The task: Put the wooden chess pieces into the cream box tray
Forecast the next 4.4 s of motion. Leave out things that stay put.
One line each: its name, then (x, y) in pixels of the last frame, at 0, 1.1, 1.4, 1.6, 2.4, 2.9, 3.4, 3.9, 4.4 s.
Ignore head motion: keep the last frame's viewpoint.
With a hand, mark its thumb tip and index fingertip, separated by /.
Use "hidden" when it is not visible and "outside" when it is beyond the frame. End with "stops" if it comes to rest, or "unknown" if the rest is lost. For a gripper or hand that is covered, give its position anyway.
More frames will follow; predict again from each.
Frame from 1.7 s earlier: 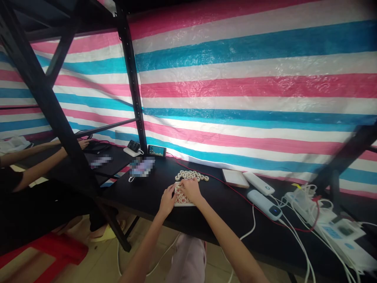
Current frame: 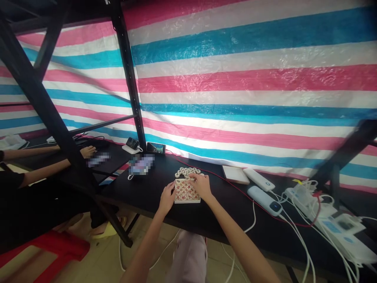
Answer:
round wooden chess piece: hidden (199, 180) (190, 181) (191, 183) hidden hidden hidden hidden hidden
round wooden chess piece: hidden hidden hidden hidden (197, 176) (204, 183) (196, 182) hidden hidden
round wooden chess piece: hidden hidden hidden hidden hidden (198, 171) (198, 171) (198, 171) (201, 180)
right hand: (189, 178)/(189, 177) (198, 181)/(199, 178) (190, 182)/(187, 179) (190, 184)/(190, 183) (199, 176)/(192, 174) (204, 185)/(202, 181) (195, 181)/(193, 180) (199, 172)/(196, 170) (201, 178)/(200, 179)

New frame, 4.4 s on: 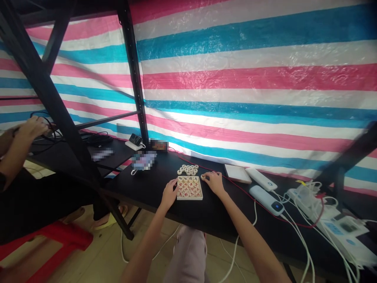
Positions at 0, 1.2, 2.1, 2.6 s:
round wooden chess piece: hidden (196, 172) (188, 184) hidden
right hand: (203, 176)/(202, 177) (200, 176)/(194, 176) (186, 185)/(186, 186) (201, 174)/(193, 172)

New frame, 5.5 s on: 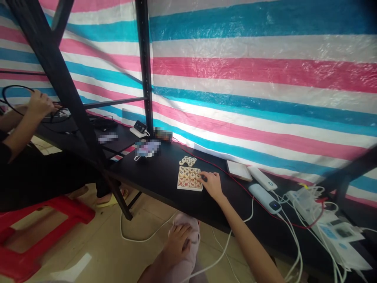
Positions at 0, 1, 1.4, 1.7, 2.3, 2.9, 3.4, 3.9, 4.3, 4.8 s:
round wooden chess piece: hidden (198, 163) (192, 174) (183, 177) hidden hidden hidden hidden hidden hidden
round wooden chess piece: hidden hidden hidden hidden hidden (190, 162) (208, 173) (192, 177) (186, 180) hidden
right hand: (199, 175)/(199, 174) (199, 167)/(196, 164) (192, 175)/(193, 174) (182, 178)/(184, 178) (185, 179)/(183, 179) (195, 164)/(187, 163) (207, 174)/(205, 172) (191, 177)/(191, 176) (187, 179)/(187, 181) (195, 163)/(190, 160)

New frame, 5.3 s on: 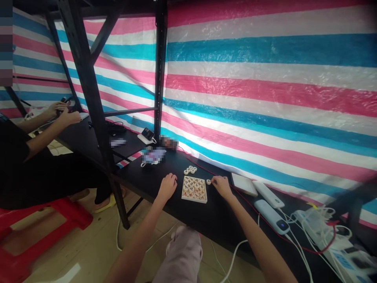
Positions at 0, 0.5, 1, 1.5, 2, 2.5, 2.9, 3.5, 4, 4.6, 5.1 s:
round wooden chess piece: (209, 182) (209, 183) (204, 187) (199, 190) hidden hidden hidden hidden hidden hidden hidden
round wooden chess piece: hidden hidden hidden hidden (194, 170) (204, 178) (210, 184) (205, 193) (205, 191) hidden hidden
round wooden chess piece: hidden hidden hidden hidden hidden (196, 168) (196, 168) (196, 168) (196, 168) (201, 173) (219, 192)
right hand: (213, 180)/(211, 182) (210, 183)/(207, 182) (203, 189)/(202, 187) (199, 191)/(198, 193) (196, 172)/(192, 171) (205, 179)/(206, 181) (211, 184)/(212, 185) (205, 192)/(205, 193) (206, 185)/(203, 184) (202, 173)/(201, 174) (220, 192)/(218, 190)

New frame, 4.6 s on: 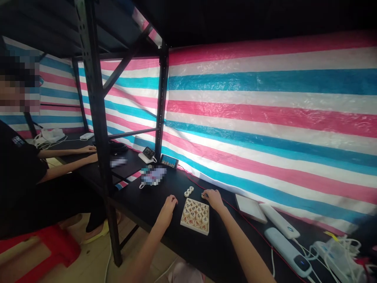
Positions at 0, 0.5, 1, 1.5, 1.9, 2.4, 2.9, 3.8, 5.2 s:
round wooden chess piece: (204, 195) (224, 219) (189, 217) (187, 219) hidden hidden hidden hidden hidden
round wooden chess piece: (187, 193) (187, 193) (187, 193) (187, 193) (187, 193) (210, 200) (226, 226) (195, 220) hidden
round wooden chess piece: (189, 191) (189, 191) (189, 191) (189, 191) (189, 191) (189, 191) (189, 191) (189, 191) (203, 192)
left hand: (170, 209)/(179, 206) (174, 206)/(180, 203) (175, 206)/(180, 205) (175, 206)/(181, 205) (174, 206)/(181, 204) (171, 210)/(180, 206) (171, 211)/(179, 206) (169, 207)/(179, 198) (169, 206)/(176, 205)
right hand: (205, 195)/(204, 196) (226, 219)/(223, 216) (191, 221)/(187, 219) (189, 220)/(187, 224) (192, 193)/(186, 193) (212, 203)/(209, 202) (224, 224)/(224, 223) (196, 224)/(191, 223) (203, 194)/(202, 193)

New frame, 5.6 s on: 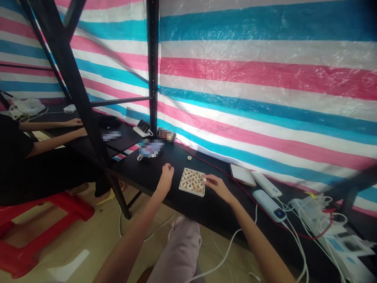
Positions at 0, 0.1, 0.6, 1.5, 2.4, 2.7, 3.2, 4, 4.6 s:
round wooden chess piece: (204, 180) (200, 188) (196, 187) (196, 189) hidden hidden hidden hidden hidden
round wooden chess piece: (189, 158) (189, 158) (189, 158) (189, 158) (189, 158) (191, 161) (204, 170) (204, 192) (201, 191)
right hand: (205, 183)/(202, 177) (200, 190)/(197, 185) (196, 188)/(194, 185) (198, 189)/(197, 191) (189, 160)/(187, 155) (192, 163)/(190, 160) (205, 170)/(206, 172) (204, 190)/(203, 191) (231, 176)/(232, 172)

